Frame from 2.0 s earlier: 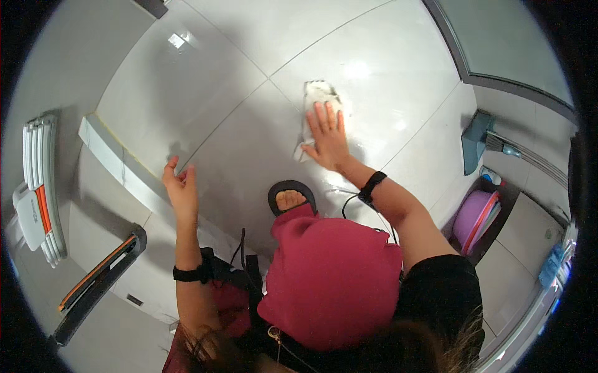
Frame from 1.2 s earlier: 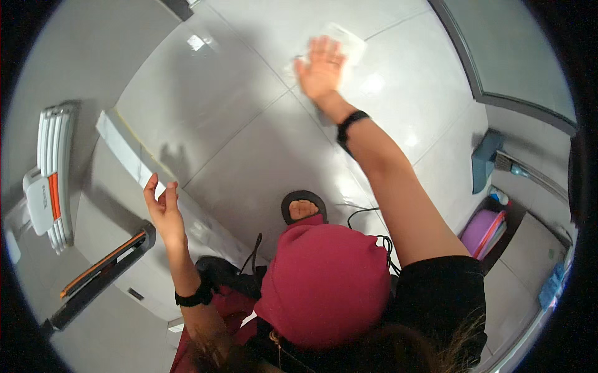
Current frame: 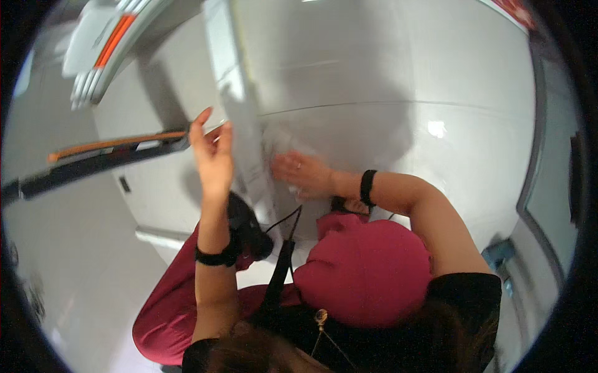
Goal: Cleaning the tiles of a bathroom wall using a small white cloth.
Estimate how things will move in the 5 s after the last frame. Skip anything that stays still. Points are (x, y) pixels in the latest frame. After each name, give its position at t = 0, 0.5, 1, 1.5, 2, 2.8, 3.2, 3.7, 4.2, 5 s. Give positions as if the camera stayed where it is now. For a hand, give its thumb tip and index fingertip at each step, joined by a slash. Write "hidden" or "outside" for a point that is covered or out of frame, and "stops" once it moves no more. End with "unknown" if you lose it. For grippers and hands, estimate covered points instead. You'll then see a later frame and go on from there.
small white cloth: (285, 154) (437, 117) (427, 144) (451, 243) (449, 121) (444, 116) (449, 120) (449, 120) (410, 3) (511, 121)
left hand: (223, 126)/(208, 113) (271, 91)/(257, 71) (319, 94)/(305, 66) (324, 86)/(312, 57) (311, 83)/(299, 56) (280, 26)/outside outside outside unknown
right hand: (297, 195)/(276, 173) (406, 122)/(423, 104) (393, 152)/(407, 138) (446, 232)/(452, 232) (421, 124)/(438, 109) (440, 96)/(459, 81) (510, 178)/(522, 167) (450, 149)/(463, 131) (389, 25)/(392, 3) (481, 116)/(495, 114)

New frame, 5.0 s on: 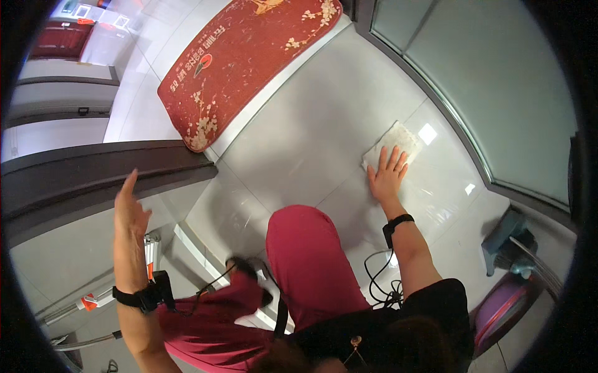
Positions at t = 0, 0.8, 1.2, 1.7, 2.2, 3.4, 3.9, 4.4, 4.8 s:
small white cloth: (392, 148) (435, 231) (435, 231) (435, 231) (373, 139) (476, 209) (440, 279) (425, 288) (407, 246)
left hand: (133, 170)/(128, 177) (399, 107)/(400, 104) (440, 148)/(436, 148) (405, 171)/(407, 163) (317, 198)/(325, 189) (368, 195)/(374, 187) (382, 208)/(386, 200) (377, 197)/(380, 190) (381, 202)/(384, 195)
right hand: (370, 167)/(385, 148) (422, 236)/(441, 232) (450, 268)/(466, 260) (440, 238)/(452, 235) (351, 159)/(365, 134) (463, 198)/(478, 202) (427, 264)/(442, 271) (410, 283)/(426, 282) (383, 253)/(397, 243)

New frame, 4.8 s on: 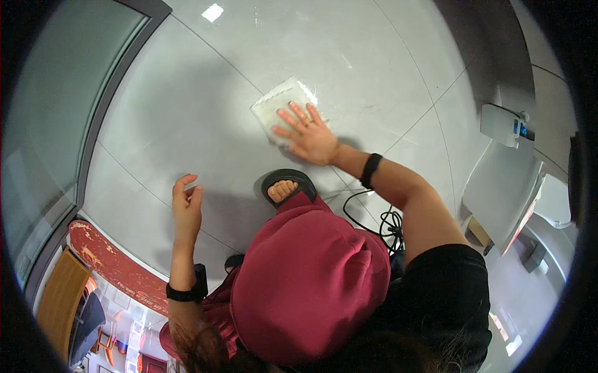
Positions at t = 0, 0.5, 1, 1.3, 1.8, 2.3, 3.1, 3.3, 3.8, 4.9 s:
small white cloth: (284, 108) (376, 93) (400, 75) (368, 53) (485, 112) (227, 160) (387, 86) (361, 136) (425, 63) (440, 94)
left hand: (200, 188)/(196, 178) (199, 180)/(194, 171) (160, 166)/(153, 154) (57, 180)/(56, 162) (32, 112)/(44, 96) (81, 133)/(77, 124) (233, 125)/(226, 110) (265, 127)/(256, 109) (275, 140)/(266, 126) (312, 89)/(289, 33)
right hand: (289, 148)/(276, 128) (379, 117)/(376, 95) (396, 91)/(398, 76) (393, 41)/(398, 36) (516, 98)/(507, 85) (252, 181)/(227, 176) (379, 112)/(384, 85) (374, 167)/(359, 147) (411, 82)/(422, 63) (436, 99)/(447, 93)

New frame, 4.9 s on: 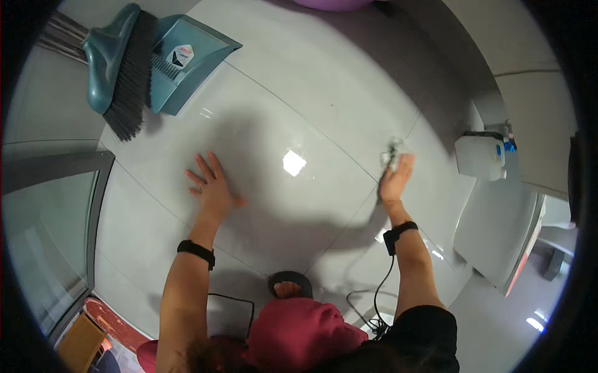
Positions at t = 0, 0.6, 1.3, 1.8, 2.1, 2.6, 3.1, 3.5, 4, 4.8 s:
small white cloth: (392, 156) (399, 62) (301, 126) (373, 170) (383, 190) (410, 191) (427, 196) (361, 135) (355, 133) (474, 230)
left hand: (244, 203)/(209, 155) (243, 216)/(208, 164) (246, 200)/(214, 152) (237, 213)/(201, 185) (227, 223)/(193, 193) (220, 228)/(188, 195) (217, 227)/(187, 194) (220, 229)/(188, 196) (195, 174)/(165, 153) (314, 181)/(293, 159)
right hand: (390, 162)/(402, 150) (389, 64)/(402, 55) (316, 150)/(300, 129) (396, 169)/(393, 155) (382, 199)/(391, 187) (434, 194)/(427, 191) (419, 196)/(431, 193) (351, 149)/(359, 131) (369, 125)/(360, 127) (502, 222)/(491, 210)

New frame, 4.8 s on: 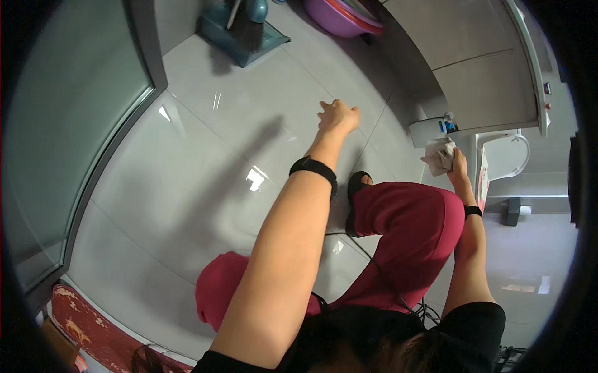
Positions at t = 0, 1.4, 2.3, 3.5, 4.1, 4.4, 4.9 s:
small white cloth: (438, 156) (352, 123) (416, 140) (414, 108) (392, 84) (372, 88) (377, 109)
left hand: (356, 107)/(334, 103) (323, 104)/(305, 93) (348, 120)/(328, 95) (329, 78)/(321, 64) (343, 93)/(332, 74) (349, 82)/(339, 64) (351, 77)/(337, 63)
right hand: (454, 143)/(445, 142) (349, 132)/(350, 116) (426, 129)/(421, 131) (404, 113)/(409, 109) (387, 87)/(389, 80) (372, 94)/(371, 82) (384, 111)/(382, 100)

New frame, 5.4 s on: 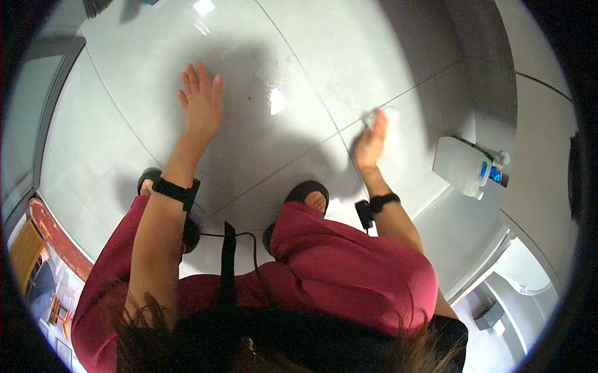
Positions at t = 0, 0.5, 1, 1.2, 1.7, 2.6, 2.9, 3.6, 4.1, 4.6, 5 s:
small white cloth: (376, 119) (330, 65) (274, 55) (298, 64) (334, 86) (316, 95) (316, 95) (316, 95) (316, 95) (316, 95) (309, 93)
stack of colorful plastic basins: hidden outside outside outside outside outside outside outside (444, 69) (447, 62) (447, 62)
right hand: (367, 129)/(376, 110) (344, 77)/(351, 55) (294, 70)/(284, 49) (313, 73)/(304, 56) (351, 73)/(341, 63) (343, 71)/(360, 58) outside (470, 44)/(462, 36) (469, 152)/(465, 141) (417, 128)/(418, 128) (316, 114)/(309, 86)

